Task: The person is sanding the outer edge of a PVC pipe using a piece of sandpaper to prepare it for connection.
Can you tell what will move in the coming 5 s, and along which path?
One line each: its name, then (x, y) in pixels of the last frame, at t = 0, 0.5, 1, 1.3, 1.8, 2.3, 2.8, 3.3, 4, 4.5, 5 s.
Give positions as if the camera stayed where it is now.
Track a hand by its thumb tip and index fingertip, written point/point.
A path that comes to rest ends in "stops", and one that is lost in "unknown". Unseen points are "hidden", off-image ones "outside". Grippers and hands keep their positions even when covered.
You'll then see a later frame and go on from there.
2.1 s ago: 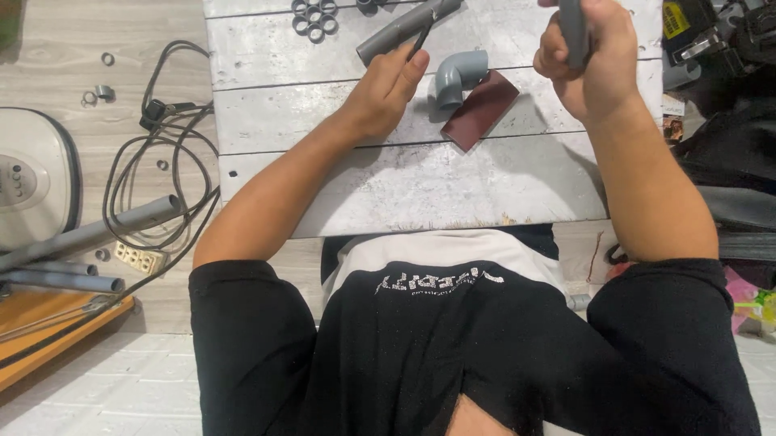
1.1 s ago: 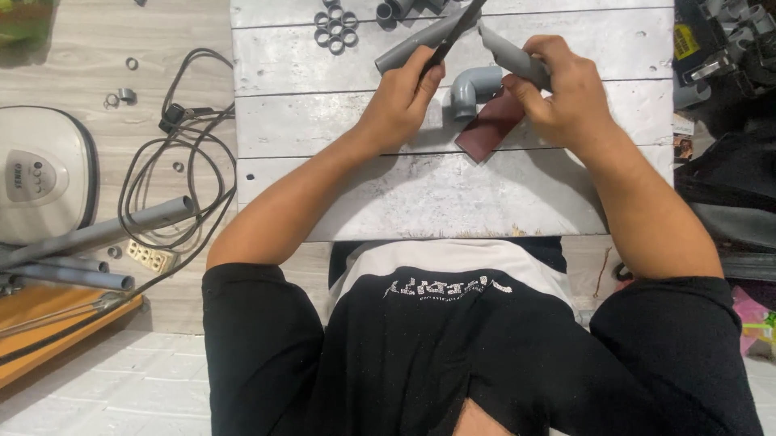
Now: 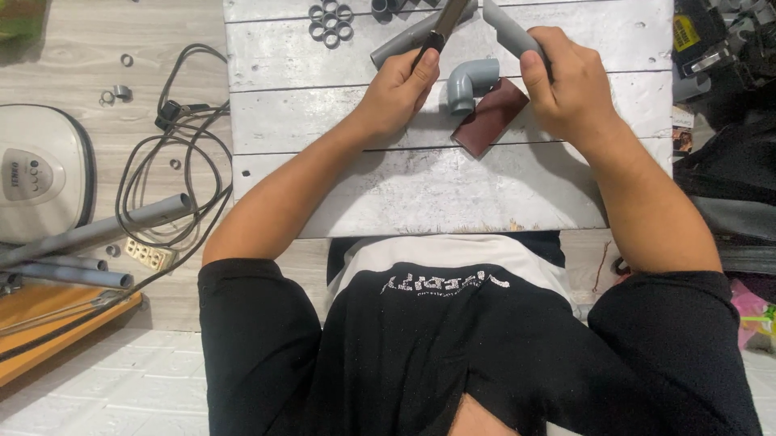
gray PVC pipe with angled cut end: (519, 39) (519, 39) (516, 39) (518, 39) (515, 54) (520, 54) (520, 48) (531, 35) (519, 43) (548, 27) (516, 42)
black-handled knife: (444, 27) (446, 29) (445, 29) (446, 29) (446, 28) (443, 27) (463, 42) (452, 36) (463, 45) stops
left hand: (432, 54)/(427, 92) (435, 56)/(430, 89) (433, 56)/(421, 87) (432, 56)/(422, 86) (432, 57)/(423, 86) (426, 51)/(424, 82) (435, 59)/(454, 85) (437, 64)/(446, 64) (442, 70)/(441, 74) stops
right hand: (527, 55)/(523, 40) (527, 55)/(524, 40) (525, 55)/(522, 42) (525, 57)/(522, 42) (528, 52)/(502, 72) (538, 41)/(506, 81) (519, 69)/(507, 78) (527, 53)/(530, 58) (516, 61)/(526, 55) (545, 42)/(550, 44) (517, 60)/(524, 60)

